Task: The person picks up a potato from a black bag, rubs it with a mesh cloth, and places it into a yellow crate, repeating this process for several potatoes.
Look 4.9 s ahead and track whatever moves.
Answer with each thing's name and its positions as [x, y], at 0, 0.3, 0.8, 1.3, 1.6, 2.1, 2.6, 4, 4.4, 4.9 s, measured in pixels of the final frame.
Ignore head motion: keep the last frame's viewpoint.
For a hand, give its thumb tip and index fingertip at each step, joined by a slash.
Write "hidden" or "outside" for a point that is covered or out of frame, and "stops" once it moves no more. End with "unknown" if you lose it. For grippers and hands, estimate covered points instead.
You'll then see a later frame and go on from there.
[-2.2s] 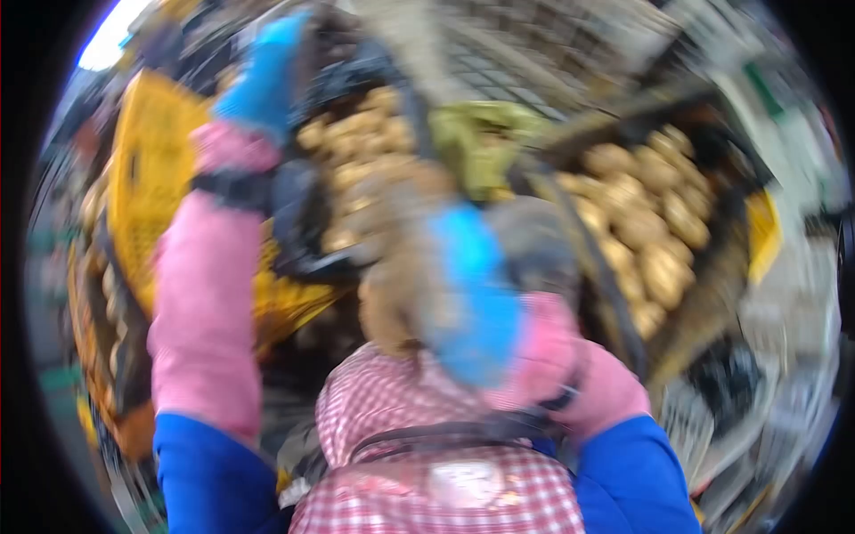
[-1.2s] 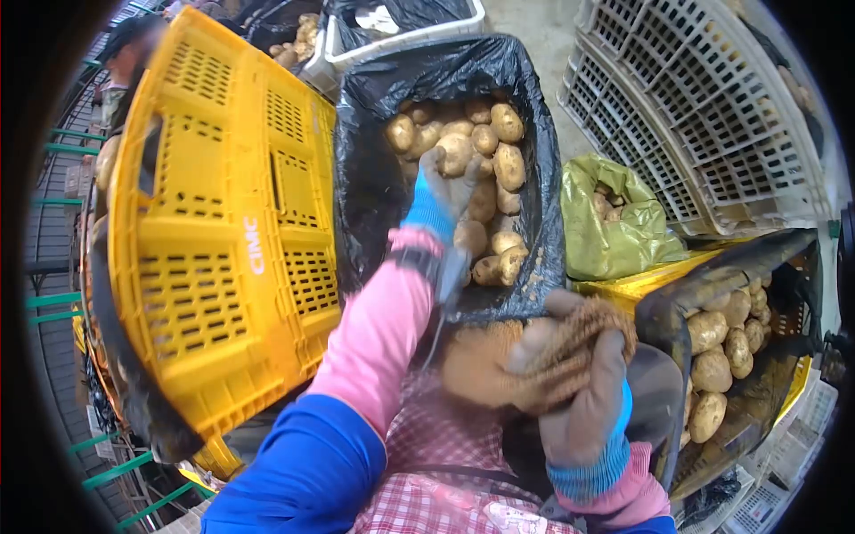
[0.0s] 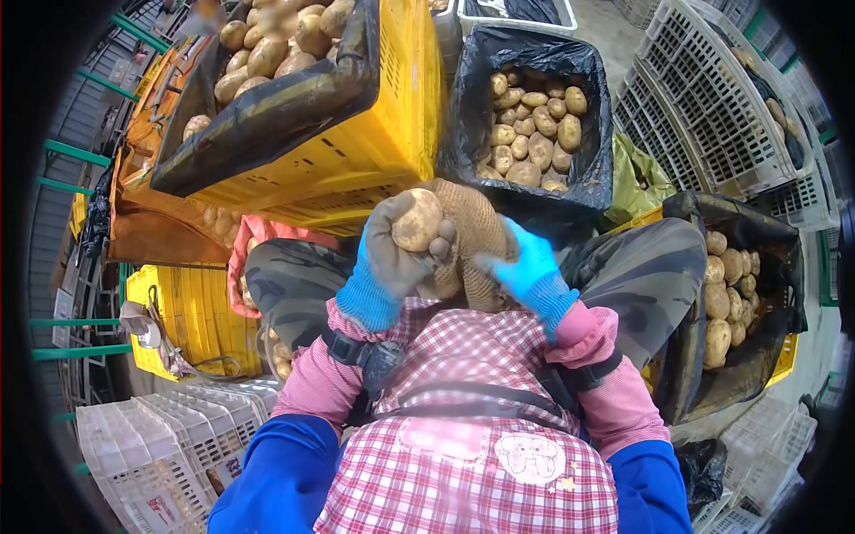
brown mesh cloth: [470, 243] [490, 240] [511, 259] [497, 217] [510, 249] [523, 206] [529, 202] [641, 140] [632, 179] [582, 216]
small round potato: [415, 220] [415, 227] [481, 260] [470, 253] [459, 230] [498, 248] [501, 247] hidden hidden hidden
large oval potato: [498, 85] [498, 85] [498, 85] [498, 85] [498, 85] [498, 85] [498, 85] [499, 76] [569, 94] [551, 237]
left hand: [398, 193]/[425, 192] [388, 203]/[420, 204] [485, 262]/[474, 220] [452, 231]/[473, 224] [436, 205]/[469, 200] [513, 285]/[489, 195] [506, 279]/[491, 200] [505, 96]/[510, 76] [589, 113]/[558, 66] [553, 275]/[560, 188]
right hand: [480, 249]/[488, 215] [505, 221]/[495, 207] [516, 204]/[510, 201] [496, 214]/[499, 202] [541, 201]/[518, 201] [523, 209]/[517, 191] [527, 211]/[516, 195] [675, 136]/[644, 150] [688, 164]/[656, 146] [580, 177]/[578, 164]

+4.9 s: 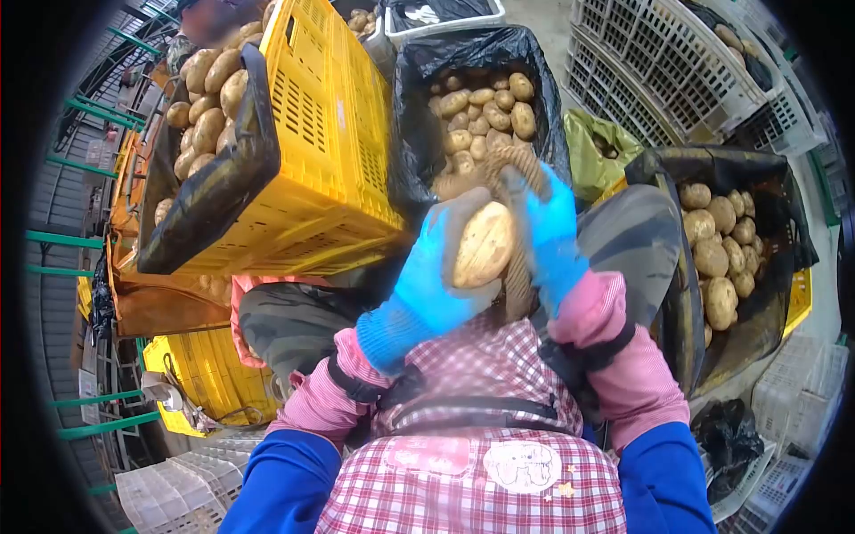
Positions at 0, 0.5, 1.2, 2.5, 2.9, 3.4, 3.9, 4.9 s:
brown mesh cloth: [516, 214] [488, 211] [500, 206] [501, 208] [499, 303] [550, 264] [573, 109] [465, 193]
large oval potato: [482, 246] [460, 228] [478, 252] [466, 260] [520, 221] hidden hidden hidden
small potato: hidden hidden hidden hidden hidden hidden [494, 102] [445, 260]
left hand: [492, 284]/[476, 194] [471, 256]/[434, 178] [433, 221]/[480, 236] [427, 228]/[488, 230] [536, 219]/[553, 184] [784, 185]/[771, 189] [501, 110]/[490, 88] [456, 291]/[433, 225]
right hand: [501, 175]/[502, 160] [477, 222]/[489, 185] [501, 194]/[494, 189] [500, 193]/[493, 185] [530, 194]/[520, 187] [571, 185]/[550, 174] [605, 97]/[573, 105] [484, 214]/[485, 186]

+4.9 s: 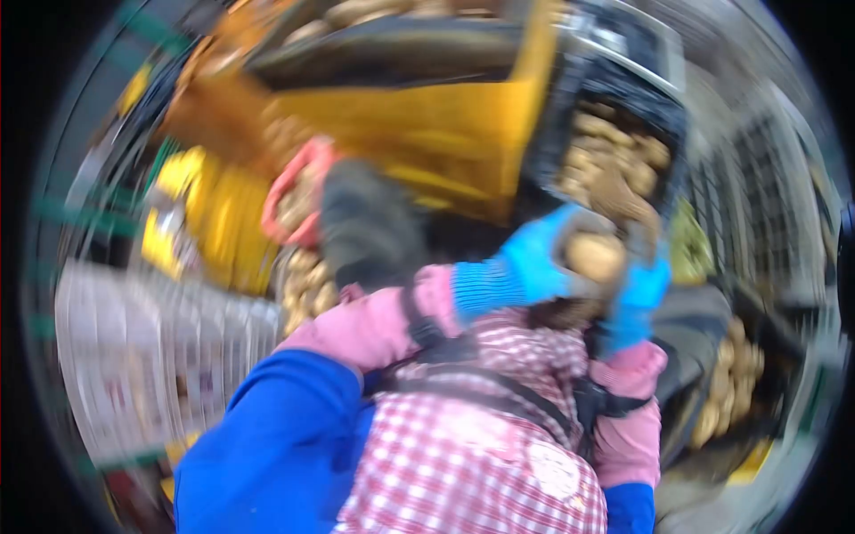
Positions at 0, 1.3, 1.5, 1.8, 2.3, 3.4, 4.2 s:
brown mesh cloth: [617, 214] [722, 209] [719, 209] [713, 221] [653, 180] [617, 243] [607, 250]
large oval potato with dark spots: [657, 154] [657, 154] [658, 153] [675, 133] [585, 228] [582, 232] [584, 235]
left hand: [590, 286]/[599, 222] [658, 167]/[656, 142] [662, 165]/[657, 142] [665, 134]/[677, 135] [602, 257]/[600, 189] [578, 266]/[573, 198] [583, 267]/[577, 198]
right hand: [624, 240]/[632, 220] [756, 228]/[730, 203] [747, 224]/[720, 214] [745, 228]/[724, 211] [630, 212]/[652, 193] [642, 220]/[632, 207] [626, 223]/[621, 207]

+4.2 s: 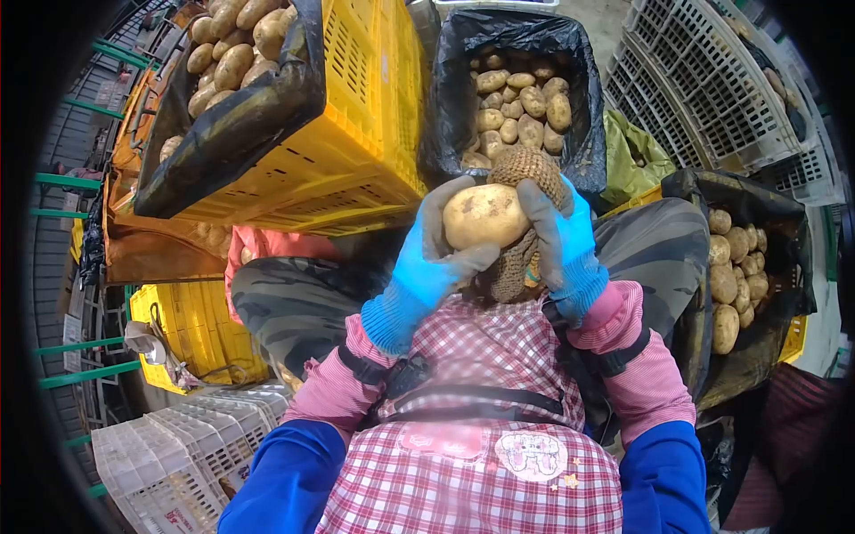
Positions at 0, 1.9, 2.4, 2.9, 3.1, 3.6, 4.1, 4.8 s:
brown mesh cloth: [521, 220] [649, 135] [612, 161] [550, 211] [501, 180] [489, 261] [515, 205] [500, 277]
large oblong potato: [558, 111] [558, 111] [555, 121] [476, 144] [468, 165] [444, 225] [487, 234] [476, 239]
left hand: [496, 255]/[464, 180] [531, 88]/[535, 82] [558, 123]/[551, 119] [447, 119]/[488, 119] [435, 184]/[463, 161] [402, 198]/[439, 173] [509, 257]/[484, 185] [491, 268]/[483, 179]
right hand: [525, 184]/[522, 163] [682, 113]/[652, 116] [690, 143]/[663, 134] [599, 150]/[580, 137] [486, 236]/[503, 195] [512, 177]/[505, 170] [515, 173]/[515, 163] [511, 193]/[498, 185]

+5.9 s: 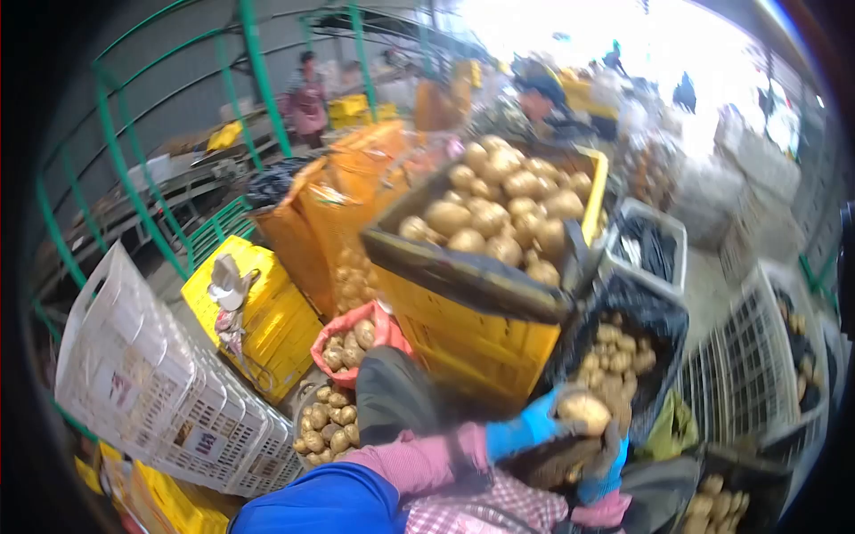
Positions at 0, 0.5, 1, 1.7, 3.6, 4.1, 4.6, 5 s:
brown mesh cloth: [568, 451] [608, 436] [610, 432] [600, 444] [689, 420] [684, 414] [668, 430] [597, 462]
large oblong potato: [583, 414] [678, 397] [660, 401] [658, 417] hidden hidden hidden hidden
smooth pale oval potato: [621, 362] [621, 362] [621, 362] [621, 362] [621, 362] [619, 360] [643, 389] [603, 439]
left hand: [584, 428]/[586, 389] [610, 428]/[611, 375] [589, 405]/[590, 381] [585, 438]/[592, 395] [661, 331]/[662, 328] [626, 363]/[623, 359] [640, 362]/[657, 380] [607, 417]/[615, 418]
right hand: [620, 419]/[602, 400] [639, 416]/[633, 401] [622, 421]/[624, 406] [612, 420]/[614, 411] [699, 418]/[688, 409] [688, 407]/[680, 400] [675, 422]/[673, 411] [643, 413]/[635, 408]

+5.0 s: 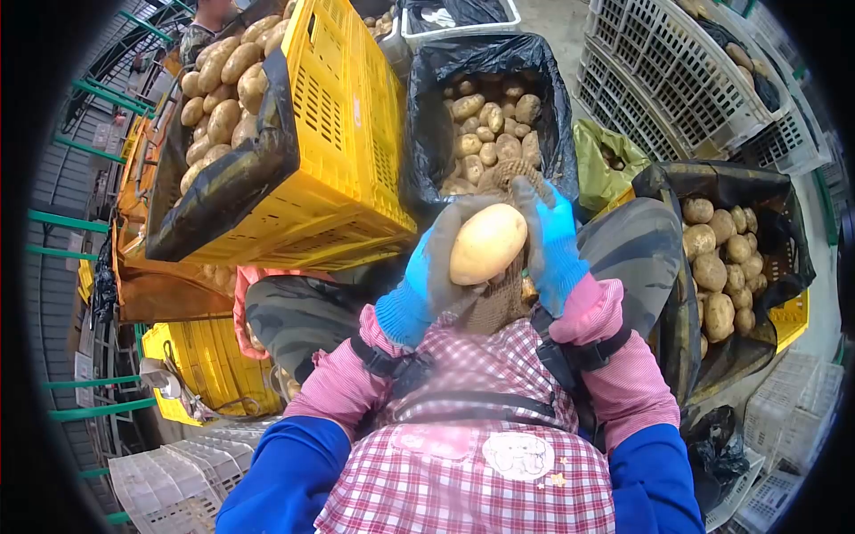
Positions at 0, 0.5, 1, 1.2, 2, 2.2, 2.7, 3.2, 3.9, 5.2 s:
brown mesh cloth: [508, 274] [502, 243] [499, 205] [517, 233] hidden hidden hidden hidden hidden hidden
smooth pale oval potato: [488, 244] [478, 245] [478, 254] [483, 257] [605, 221] [731, 250] [737, 234] [782, 280] [776, 303] hidden
yellow crate with dark mesh lining: [721, 270] [721, 270] [721, 270] [721, 270] [721, 270] [721, 270] [721, 270] [698, 275] [729, 273] [719, 266]
left hand: [464, 216]/[490, 205] [462, 217]/[484, 221] [452, 213]/[498, 236] [457, 216]/[505, 236] [610, 184]/[606, 190] [749, 247]/[730, 241] [740, 225]/[731, 228] [781, 285]/[773, 282] [772, 320]/[768, 287] [627, 152]/[622, 141]
right hand: [522, 177]/[513, 173] [492, 195]/[501, 206] [494, 205]/[499, 205] [508, 187]/[512, 199] [475, 225]/[467, 199] [455, 274]/[458, 262] [764, 303]/[790, 279] [775, 360]/[772, 357] [787, 304]/[812, 303] [743, 256]/[744, 232]

